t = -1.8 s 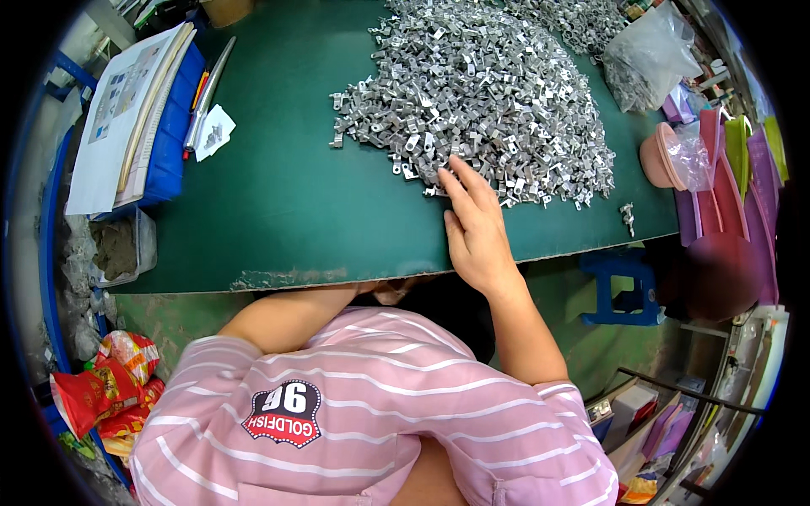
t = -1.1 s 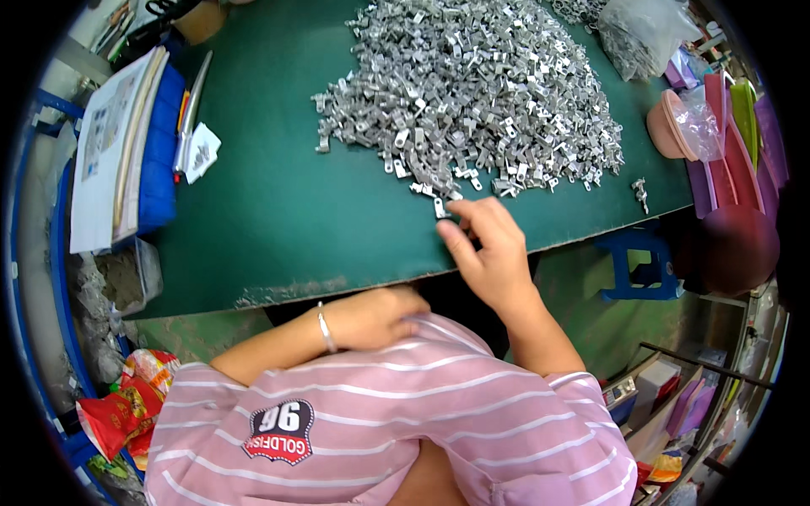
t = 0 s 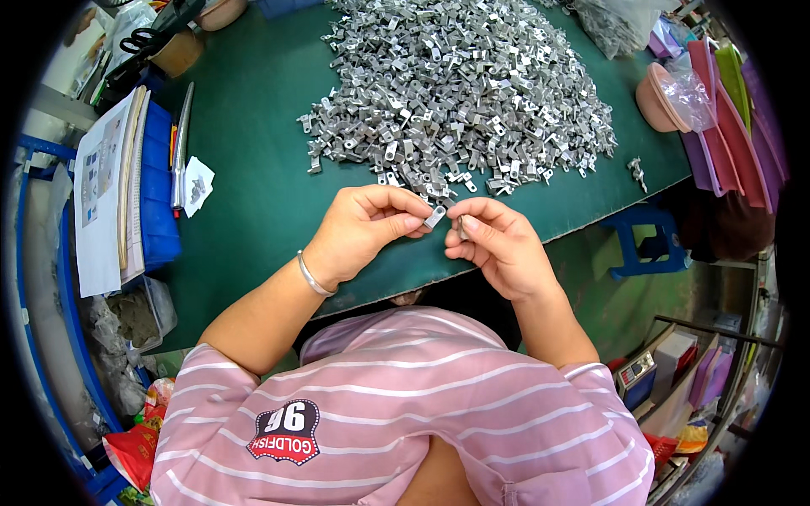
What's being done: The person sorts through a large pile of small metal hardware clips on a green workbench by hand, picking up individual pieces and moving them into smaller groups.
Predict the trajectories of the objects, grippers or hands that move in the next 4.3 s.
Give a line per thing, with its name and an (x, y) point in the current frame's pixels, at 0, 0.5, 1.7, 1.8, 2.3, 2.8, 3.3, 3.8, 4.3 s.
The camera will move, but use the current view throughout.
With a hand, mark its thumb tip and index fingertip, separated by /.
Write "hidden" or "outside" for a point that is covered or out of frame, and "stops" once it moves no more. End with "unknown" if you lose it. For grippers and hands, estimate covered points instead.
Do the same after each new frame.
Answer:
small metal clip: (434, 218) (389, 208) hidden hidden hidden hidden hidden hidden hidden
handful of metal clips: hidden hidden (421, 200) (422, 202) (369, 208) (398, 214) (418, 224) (412, 222) (370, 198)
handful of metal clips: hidden hidden (464, 216) (466, 216) (496, 225) (487, 228) (477, 231) (454, 224) (464, 219)
left hand: (416, 218)/(425, 208) (393, 204)/(406, 183) (406, 198)/(419, 193) (406, 199)/(420, 197) (370, 166)/(389, 183) (401, 217)/(401, 205) (404, 218)/(401, 212) (408, 209)/(388, 214) (405, 198)/(399, 191)
right hand: (467, 218)/(452, 213) (475, 226)/(466, 214) (472, 214)/(457, 197) (472, 214)/(456, 197) (501, 198)/(482, 196) (451, 209)/(458, 195) (437, 233)/(448, 203) (470, 219)/(459, 204) (463, 219)/(470, 205)

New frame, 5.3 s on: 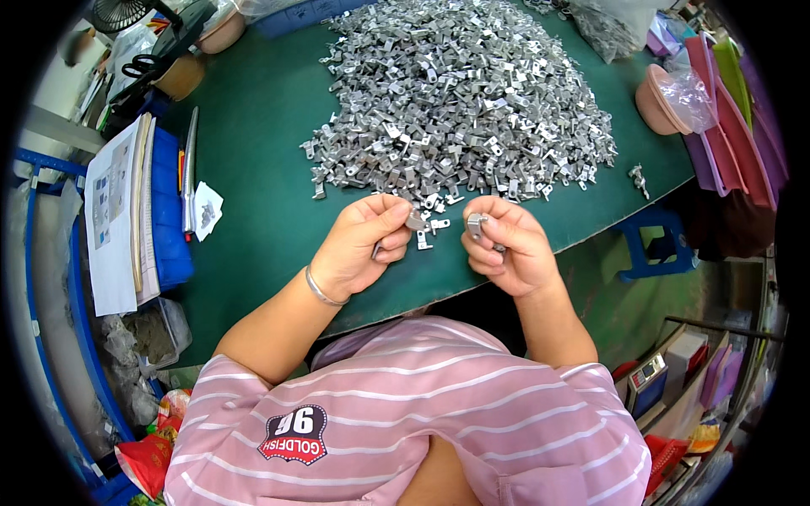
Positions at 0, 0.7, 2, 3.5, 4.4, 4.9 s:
handful of metal clips: (395, 234) (422, 247) (426, 225) (376, 229) (428, 217) (393, 233)
handful of metal clips: (481, 231) hidden hidden hidden hidden (510, 222)
left hand: (402, 202)/(409, 215) (422, 250)/(420, 238) (422, 230)/(420, 219) (397, 202)/(394, 198) (419, 222)/(419, 212) (398, 215)/(404, 221)
right hand: (487, 220)/(467, 212) (448, 228)/(448, 220) (444, 209)/(454, 207) (463, 210)/(464, 201) (453, 201)/(457, 196) (520, 198)/(495, 202)

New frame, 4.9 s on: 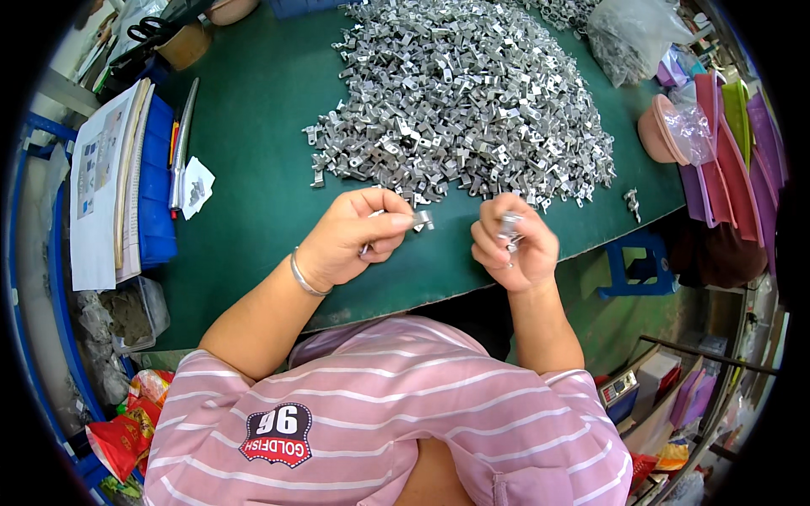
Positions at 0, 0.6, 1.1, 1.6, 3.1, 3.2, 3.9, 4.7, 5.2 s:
handful of metal clips: (392, 230) (411, 229) (366, 237) (365, 230) (369, 199) (369, 199) (354, 212) (312, 319) (296, 366)
handful of metal clips: (510, 231) (500, 236) (487, 233) (472, 229) (480, 220) (482, 219) (454, 216) hidden hidden
left hand: (399, 213)/(405, 220) (413, 234)/(413, 222) (389, 193)/(407, 194) (382, 182)/(385, 198) (406, 205)/(401, 182) (407, 206)/(401, 183) (358, 175)/(368, 165) (354, 199)/(382, 199) (288, 334)/(305, 337)
right hand: (523, 209)/(498, 210) (480, 232)/(479, 222) (437, 201)/(443, 187) (460, 202)/(452, 199) (457, 217)/(459, 207) (460, 220)/(464, 207) (429, 223)/(431, 206) (359, 254)/(338, 250) (382, 244)/(369, 216)

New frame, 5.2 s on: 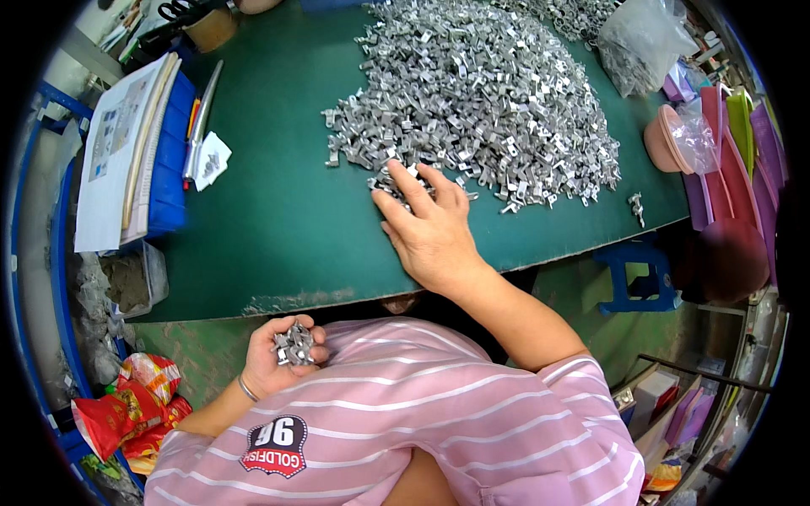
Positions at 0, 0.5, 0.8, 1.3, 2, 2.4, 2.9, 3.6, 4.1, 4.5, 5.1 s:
small metal clip: hidden (374, 228) (374, 228) (380, 229) (400, 212) (342, 203) hidden hidden hidden hidden hidden
small metal clip: hidden (470, 198) (457, 217) (460, 208) (468, 189) hidden hidden hidden hidden hidden hidden
handful of metal clips: hidden hidden hidden hidden hidden hidden hidden (381, 200) (373, 205) (370, 206) (385, 225)
left hand: (289, 313)/(306, 316) (412, 229)/(427, 234) (388, 315)/(391, 306) (380, 239)/(388, 219) (385, 198)/(397, 198) (358, 177)/(369, 177) (391, 198)/(397, 188) (389, 199)/(402, 192) (376, 210)/(401, 194) (392, 217)/(404, 202) (406, 222)/(406, 209)
right hand: (393, 226)/(383, 196) (486, 207)/(484, 196) (464, 228)/(463, 222) (460, 219)/(465, 205) (480, 208)/(477, 190) (485, 204)/(481, 200) (458, 205)/(458, 199) (455, 203)/(453, 192) (446, 209)/(447, 199) (475, 187)/(453, 168) (438, 173)/(405, 154)

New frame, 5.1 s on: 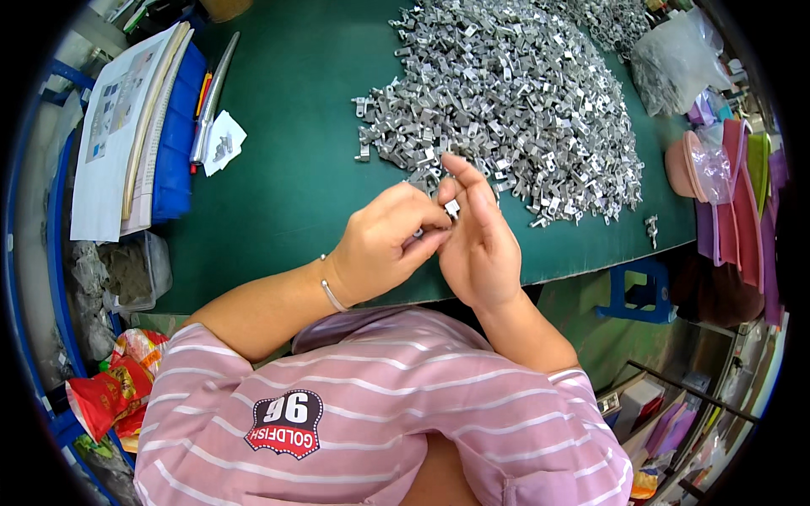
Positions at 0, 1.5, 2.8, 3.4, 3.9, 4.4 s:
handful of metal clips: (418, 233) (404, 219) (276, 159) (350, 197) (415, 232) (416, 214)
left hand: (439, 230)/(442, 219) (432, 232)/(432, 213) (303, 151)/(294, 135) (231, 152)/(228, 144) (442, 243)/(442, 212) (424, 199)/(438, 180)
right hand: (480, 186)/(444, 158) (468, 217)/(468, 185) (482, 220)/(488, 202) (491, 212)/(495, 186) (476, 227)/(467, 212) (502, 217)/(507, 216)

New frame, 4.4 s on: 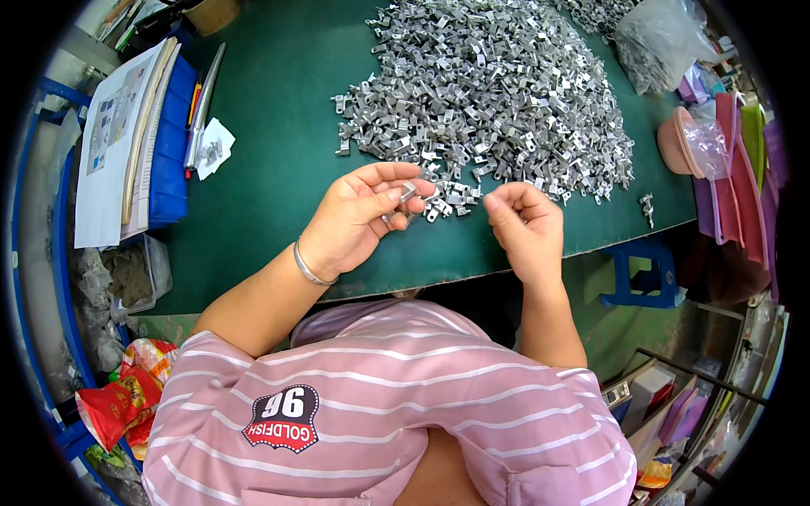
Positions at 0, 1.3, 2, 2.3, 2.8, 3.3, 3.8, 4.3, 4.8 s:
handful of metal clips: (396, 202) (393, 185) (389, 191) hidden hidden hidden (430, 188) (431, 186) (367, 206)
handful of metal clips: hidden hidden (519, 229) (516, 227) (511, 225) (504, 224) (498, 223) (495, 247) hidden
small metal clip: hidden hidden (470, 201) (470, 201) (470, 201) (471, 205) (461, 233) (473, 219) hidden
left hand: (402, 187)/(417, 169) (417, 185)/(417, 183) (394, 172)/(396, 178) (434, 217)/(436, 200) (434, 228)/(433, 212) (431, 226)/(433, 211) (428, 190)/(431, 183) (419, 190)/(429, 181) (398, 180)/(400, 183)
right hand: (485, 201)/(490, 200) (472, 195)/(476, 188) (513, 197)/(508, 208) (454, 225)/(462, 208) (517, 200)/(505, 204) (473, 211)/(470, 198) (466, 217)/(471, 209) (493, 205)/(479, 217) (481, 218)/(481, 220)

